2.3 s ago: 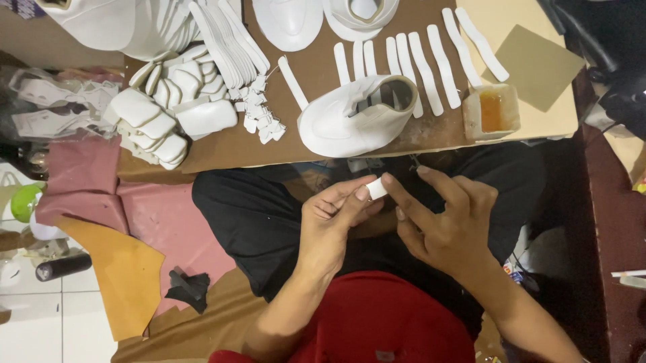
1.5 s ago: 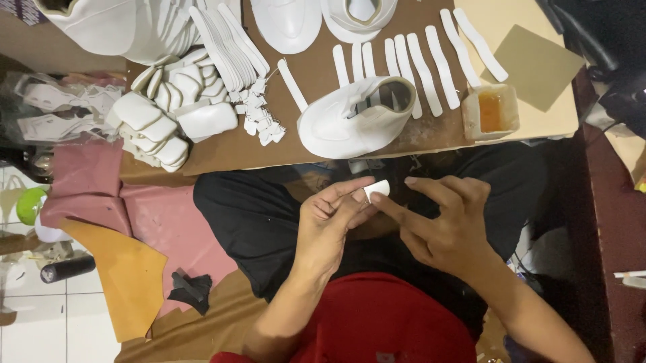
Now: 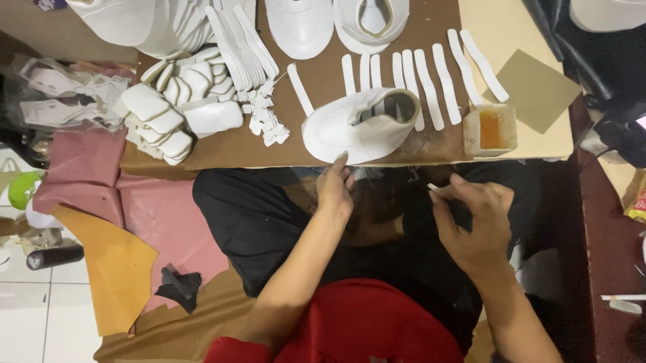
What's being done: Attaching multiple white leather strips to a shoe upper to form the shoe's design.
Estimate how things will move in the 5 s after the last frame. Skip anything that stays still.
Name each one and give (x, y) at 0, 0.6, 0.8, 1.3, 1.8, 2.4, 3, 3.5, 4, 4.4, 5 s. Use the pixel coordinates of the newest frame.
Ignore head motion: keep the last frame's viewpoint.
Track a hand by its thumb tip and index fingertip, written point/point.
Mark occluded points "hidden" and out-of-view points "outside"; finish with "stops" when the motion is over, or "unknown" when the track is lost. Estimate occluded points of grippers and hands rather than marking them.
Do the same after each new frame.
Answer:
white shoe upper with straps: (358, 126) (358, 123) (359, 123) (365, 109) (343, 54) (354, 127) (370, 150) (367, 154) (366, 155) (355, 158) (375, 169)
small white tab with metal loop: (433, 188) (445, 190) (445, 190) (447, 189) (486, 193) (398, 209) (387, 215) (385, 216) (382, 214) (380, 210) (340, 226)
left hand: (346, 152)/(336, 162) (346, 149)/(342, 162) (348, 152)/(344, 163) (354, 136)/(353, 147) (345, 91)/(325, 57) (352, 174)/(359, 171) (361, 208)/(373, 197) (361, 215)/(372, 204) (373, 233)/(380, 200) (379, 221)/(376, 189) (339, 234)/(348, 164)
right hand: (436, 192)/(454, 173) (456, 197)/(485, 174) (458, 196)/(487, 173) (460, 197)/(487, 175) (497, 205)/(542, 192) (417, 220)/(444, 177) (412, 226)/(450, 205) (412, 225)/(451, 204) (409, 221)/(446, 203) (396, 217)/(444, 191) (408, 252)/(419, 172)

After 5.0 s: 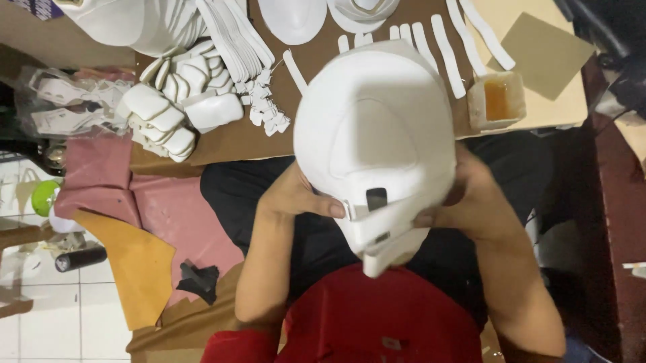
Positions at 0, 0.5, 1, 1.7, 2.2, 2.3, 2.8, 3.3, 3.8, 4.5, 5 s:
white shoe upper with straps: (374, 149) (382, 146) (381, 148) (392, 182) (372, 139) (358, 127) (356, 97) (361, 91) stops
small white tab with metal loop: (343, 210) (352, 204) (369, 192) (389, 212) hidden hidden hidden hidden hidden hidden hidden
left hand: (343, 218)/(348, 147) (345, 212)/(352, 139) (371, 201)/(368, 134) (392, 223)/(390, 177) (349, 157)/(362, 151) (339, 143)/(351, 137) (296, 123)/(311, 120) (289, 119)/(279, 109) (289, 120)/(280, 111) (286, 118)/(278, 114) (287, 114)/(280, 113)
right hand: (412, 232)/(422, 149) (416, 219)/(423, 158) (431, 200)/(415, 159) (446, 212)/(415, 172) (453, 157)/(460, 119) (401, 191)/(489, 127) (366, 140)/(366, 125) (359, 139)/(364, 117) (367, 138)/(383, 109) (387, 138)/(410, 112) (391, 140)/(412, 114)

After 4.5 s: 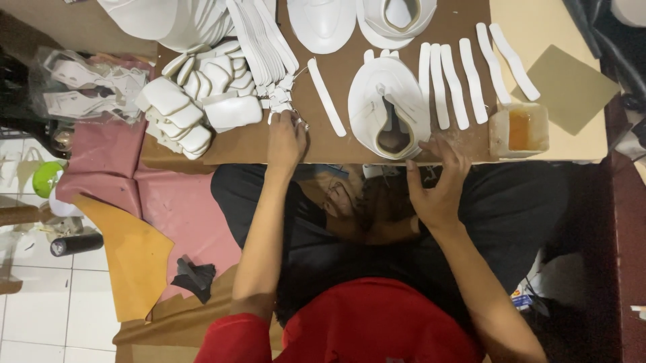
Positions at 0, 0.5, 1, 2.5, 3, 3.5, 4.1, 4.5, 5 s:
small white tab with metal loop: hidden hidden (301, 128) (378, 157) (378, 175) (383, 186) (394, 162) (404, 163) (417, 182)
left hand: (304, 125)/(296, 120) (305, 121)/(298, 120) (303, 113)/(303, 114) (378, 172)/(377, 160) (374, 174)/(376, 170) (373, 182)/(378, 179) (383, 172)/(388, 169) (388, 170)/(395, 163) (402, 189)/(409, 181)
right hand: (409, 158)/(437, 135) (413, 161)/(439, 138) (417, 162)/(442, 140) (381, 171)/(388, 161) (392, 188)/(390, 169) (408, 212)/(388, 186) (496, 149)/(513, 133) (521, 159)/(533, 163) (436, 211)/(426, 174)

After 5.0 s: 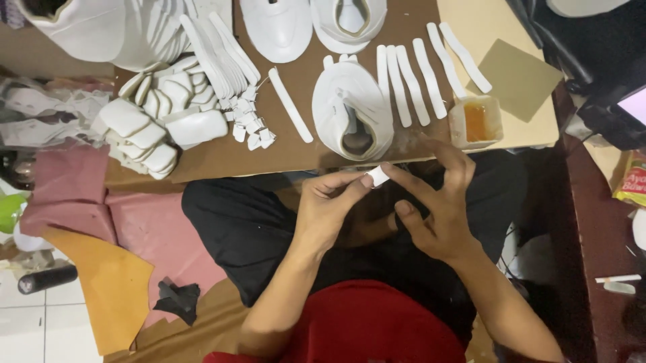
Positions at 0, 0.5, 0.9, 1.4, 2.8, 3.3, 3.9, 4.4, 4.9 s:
white shoe upper with straps: (352, 110) (352, 110) (352, 110) (352, 110) (341, 102) (343, 102) (335, 114) (338, 122) (331, 132)
small white tab with metal loop: hidden hidden hidden hidden hidden hidden (364, 147) (378, 180) (368, 186)
small white tab with metal loop: (378, 175) (375, 175) (368, 180) (362, 192) (345, 159) (363, 160) (381, 184) (388, 205) (382, 209)
left hand: (365, 184)/(371, 175) (359, 184)/(366, 173) (354, 186)/(360, 179) (347, 194)/(351, 188) (316, 121)/(323, 133) (336, 108)/(332, 122) (349, 176)/(351, 153) (355, 209)/(363, 189) (371, 241)/(361, 177)
right hand: (397, 201)/(384, 167) (388, 215)/(383, 184) (406, 210)/(403, 181) (404, 205)/(399, 179) (353, 155)/(367, 131) (372, 157)/(386, 123) (400, 189)/(426, 163) (405, 203)/(437, 194) (404, 212)/(436, 201)

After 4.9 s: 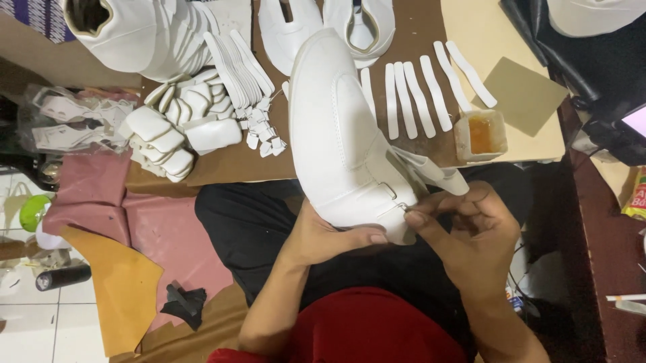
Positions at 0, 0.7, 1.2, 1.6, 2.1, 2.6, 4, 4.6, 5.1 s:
white shoe upper with straps: (346, 141) (341, 144) (335, 144) (336, 157) (382, 181) (393, 174) (344, 173) (437, 170) outside
small white tab with metal loop: (378, 193) (377, 195) (371, 193) (363, 183) (367, 214) (360, 225) (368, 181) (449, 193) outside
small white tab with metal loop: (392, 216) (389, 218) (386, 212) (382, 203) (373, 242) (360, 245) (389, 191) (465, 212) outside
left hand: (380, 245)/(372, 184) (390, 247)/(374, 186) (394, 228)/(362, 178) (392, 213)/(352, 174) (371, 246)/(369, 175) (356, 234)/(359, 177) (380, 196)/(349, 178) (441, 202)/(423, 175) outside
right hand: (413, 219)/(443, 210) (405, 218)/(439, 216) (398, 211)/(435, 205) (393, 207)/(436, 179) (403, 222)/(392, 191) (413, 242)/(415, 201) (379, 195)/(436, 152) (464, 223)/(535, 175) outside

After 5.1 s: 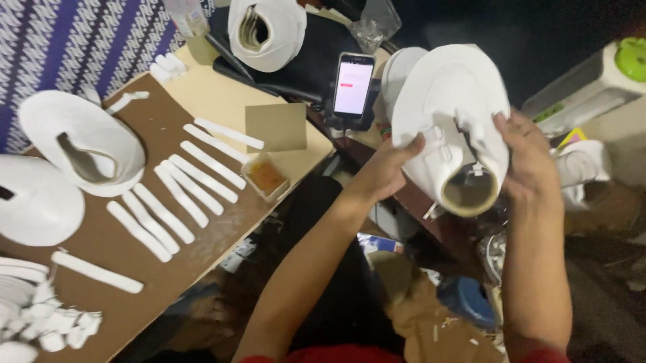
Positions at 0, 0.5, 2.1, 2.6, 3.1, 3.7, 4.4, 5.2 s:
white shoe upper with straps: (451, 126) (447, 88) hidden hidden hidden hidden hidden hidden
small white tab with metal loop: (434, 134) (440, 89) hidden hidden hidden hidden hidden hidden
small white tab with metal loop: (442, 154) (447, 105) hidden hidden hidden hidden hidden hidden
long white leather strip: (139, 231) (139, 231) (139, 231) (139, 231) (139, 231) (139, 231) (113, 255) (276, 255)
plain white shoe upper: (35, 200) (35, 200) (35, 200) (35, 200) (35, 200) (35, 200) (35, 200) (15, 185)
left hand: (418, 140)/(434, 135) (429, 96)/(415, 95) (135, 304)/(137, 296) (90, 268)/(63, 282) (77, 284)/(85, 293) (111, 244)/(105, 262) (89, 264)/(98, 264) (4, 190)/outside
right hand: (498, 120)/(487, 110) (478, 81)/(476, 75) unknown

